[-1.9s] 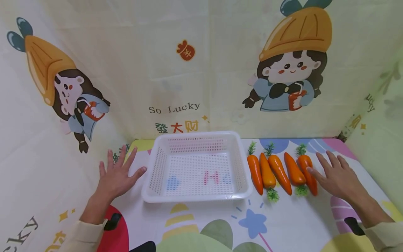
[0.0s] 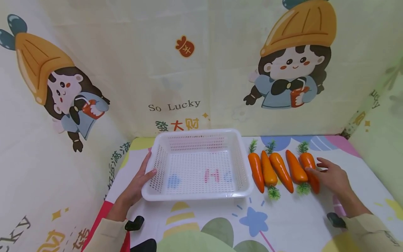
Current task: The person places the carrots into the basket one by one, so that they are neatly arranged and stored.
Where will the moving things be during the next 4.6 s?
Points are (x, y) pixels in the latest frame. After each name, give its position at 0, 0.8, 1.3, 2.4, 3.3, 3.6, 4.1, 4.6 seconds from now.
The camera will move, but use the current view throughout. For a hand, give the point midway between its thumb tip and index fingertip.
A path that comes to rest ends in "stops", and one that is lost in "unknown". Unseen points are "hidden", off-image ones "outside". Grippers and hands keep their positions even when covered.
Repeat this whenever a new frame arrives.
orange toy carrot: (309, 170) (311, 171) (313, 170) (304, 165) (296, 163) (293, 163) (288, 162) (282, 161)
right hand: (317, 165) (317, 172) (319, 171) (308, 164) (300, 162) (296, 162) (290, 161) (284, 160)

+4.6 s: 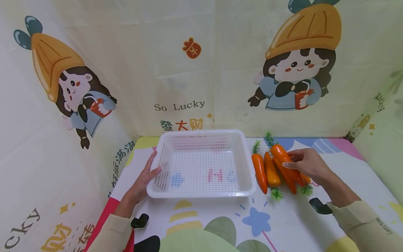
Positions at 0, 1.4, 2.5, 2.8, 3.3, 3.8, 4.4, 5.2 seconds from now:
orange toy carrot: (286, 162) (268, 155) (252, 152) (247, 150) (241, 148) (232, 146) (221, 147) (213, 145)
right hand: (287, 161) (267, 156) (250, 151) (246, 149) (239, 147) (230, 146) (218, 147) (211, 145)

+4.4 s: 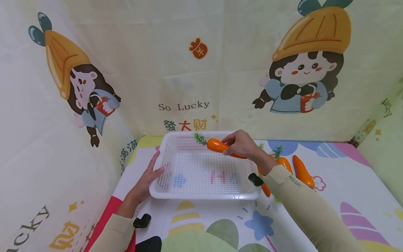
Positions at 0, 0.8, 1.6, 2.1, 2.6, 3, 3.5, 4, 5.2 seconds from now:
orange toy carrot: (225, 148) (217, 146) (214, 147) (213, 149) (212, 149) (212, 150) (212, 151) (213, 154) (215, 155)
right hand: (223, 149) (215, 147) (213, 148) (211, 150) (211, 151) (212, 152) (212, 154) (213, 155) (217, 144)

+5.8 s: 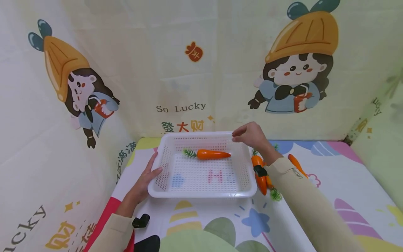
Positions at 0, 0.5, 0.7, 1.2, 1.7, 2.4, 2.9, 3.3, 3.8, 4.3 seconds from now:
orange toy carrot: (298, 167) (298, 167) (298, 167) (298, 167) (298, 171) (297, 169) (296, 165) (288, 161) (279, 156) (268, 153)
right hand: (232, 137) (258, 140) (266, 143) (289, 155) (300, 170) (300, 171) (299, 166) (290, 163) (280, 158) (270, 155)

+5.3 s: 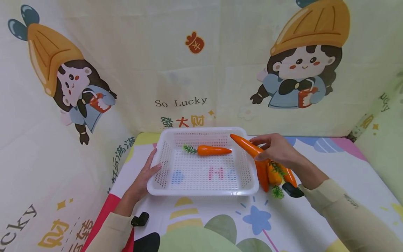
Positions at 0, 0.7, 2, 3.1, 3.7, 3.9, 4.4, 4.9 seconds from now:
orange toy carrot: (251, 148) (239, 147) (213, 149) (202, 153) stops
right hand: (252, 151) (240, 150) (215, 152) (205, 155) stops

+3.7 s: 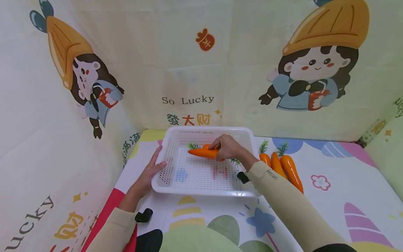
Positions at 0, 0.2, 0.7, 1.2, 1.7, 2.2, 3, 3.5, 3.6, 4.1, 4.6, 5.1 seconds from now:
right hand: (211, 156) (211, 156) (212, 155) (211, 157) (211, 157) (211, 157) (213, 159) (216, 154) (218, 152) (235, 143) (260, 146) (284, 157)

